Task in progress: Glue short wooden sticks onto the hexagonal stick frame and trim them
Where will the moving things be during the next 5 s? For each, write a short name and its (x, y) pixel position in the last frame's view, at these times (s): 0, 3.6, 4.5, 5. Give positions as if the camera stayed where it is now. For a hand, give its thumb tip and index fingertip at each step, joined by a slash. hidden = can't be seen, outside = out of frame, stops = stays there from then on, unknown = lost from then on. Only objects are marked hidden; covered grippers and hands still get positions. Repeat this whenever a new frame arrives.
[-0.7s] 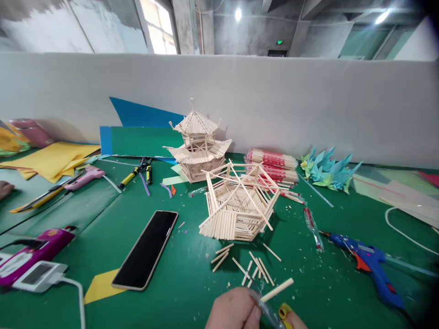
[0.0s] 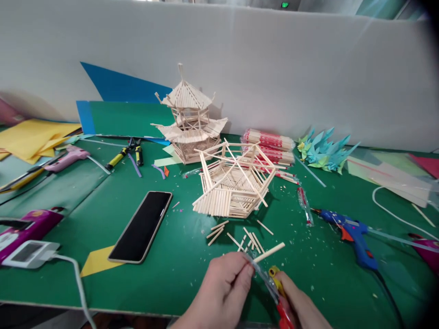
short wooden stick: (269, 253) (256, 312) (247, 244) (244, 246)
left hand: (254, 266)/(254, 291) (255, 317)/outside (230, 240)/(233, 238) (233, 236)/(238, 240)

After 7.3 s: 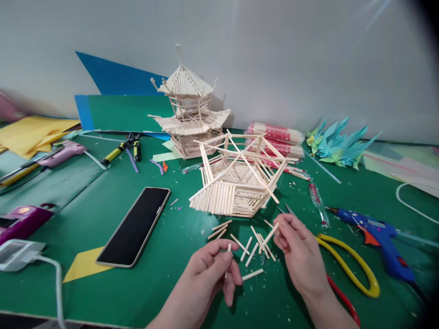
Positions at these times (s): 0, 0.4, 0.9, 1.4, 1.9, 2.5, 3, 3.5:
short wooden stick: (271, 234) (343, 232) (319, 241) (271, 240) (273, 229) stops
short wooden stick: (228, 256) (234, 255) (240, 254) (247, 253) (210, 235) (213, 231) (195, 226) (247, 284)
left hand: (236, 250)/(240, 251) (283, 234)/(286, 238) (292, 239)/(294, 235) (252, 261)/(254, 282) (211, 240)/(214, 242) (212, 239)/(215, 248) (199, 234)/(203, 239) (260, 288)/(253, 316)
right hand: (282, 220)/(277, 225) (357, 223)/(354, 236) (332, 232)/(327, 231) (275, 246)/(268, 242) (249, 245)/(243, 240) (240, 242)/(235, 238) (240, 243)/(232, 238) (246, 259)/(244, 276)

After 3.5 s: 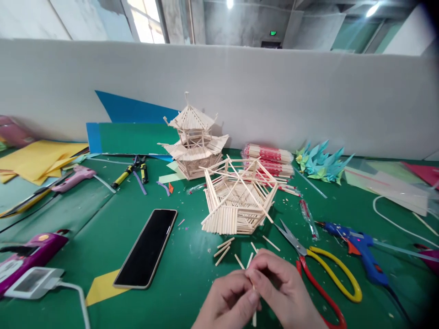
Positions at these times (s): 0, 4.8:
blue hot glue gun: (357, 243) (326, 226)
short wooden stick: (254, 291) (236, 261)
left hand: (263, 292)/(259, 317) (236, 265)/(242, 276)
right hand: (252, 270)/(251, 285) (326, 248)/(312, 239)

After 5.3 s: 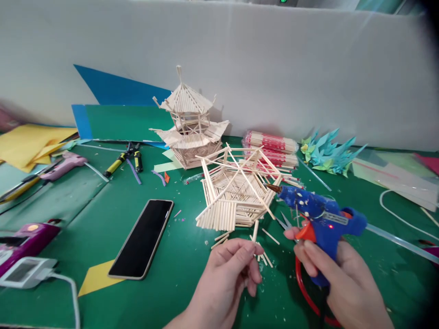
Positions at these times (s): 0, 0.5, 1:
blue hot glue gun: (322, 219) (294, 210) (296, 210)
short wooden stick: (255, 234) (265, 244) (264, 241)
left hand: (255, 241)/(263, 254) (271, 254)/(272, 277) (274, 250)/(267, 270)
right hand: (303, 243)/(295, 236) (268, 236)/(272, 241) (266, 235)/(269, 237)

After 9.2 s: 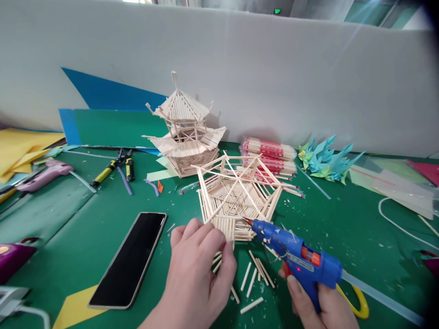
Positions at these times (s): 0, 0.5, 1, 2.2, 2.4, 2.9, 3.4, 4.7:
blue hot glue gun: hidden (349, 235) (341, 238) (331, 235) stops
short wooden stick: (246, 277) (246, 277) (246, 277) (247, 247) (243, 240) (241, 239) (239, 238) (237, 237)
left hand: (226, 242)/(226, 264) (224, 242)/(224, 262) (229, 245)/(229, 268) (220, 255)/(231, 251) (205, 232)/(213, 222) (221, 231)/(233, 216) (230, 238)/(237, 222) (224, 237)/(237, 221)

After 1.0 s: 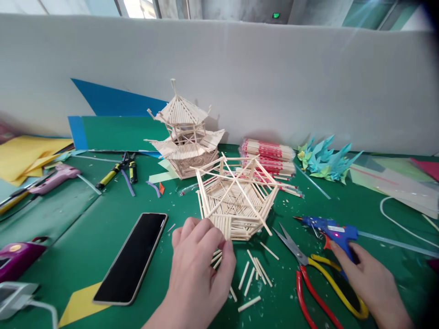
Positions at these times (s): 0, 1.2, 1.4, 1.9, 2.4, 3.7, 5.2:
blue hot glue gun: (338, 237) (326, 233) stops
short wooden stick: (244, 275) (243, 245) (239, 239) (237, 238) (235, 237) (233, 236) (232, 243)
left hand: (222, 242)/(222, 263) (214, 251)/(224, 247) (200, 230)/(208, 220) (216, 229)/(228, 214) (224, 235)/(232, 221) (219, 235)/(232, 219) (225, 243)/(239, 214)
right hand: (330, 242)/(338, 251) (235, 253)/(239, 269) (236, 241)/(242, 258) (236, 239)/(239, 256) (235, 240)/(238, 255) (232, 237)/(235, 252) (235, 245)/(234, 261)

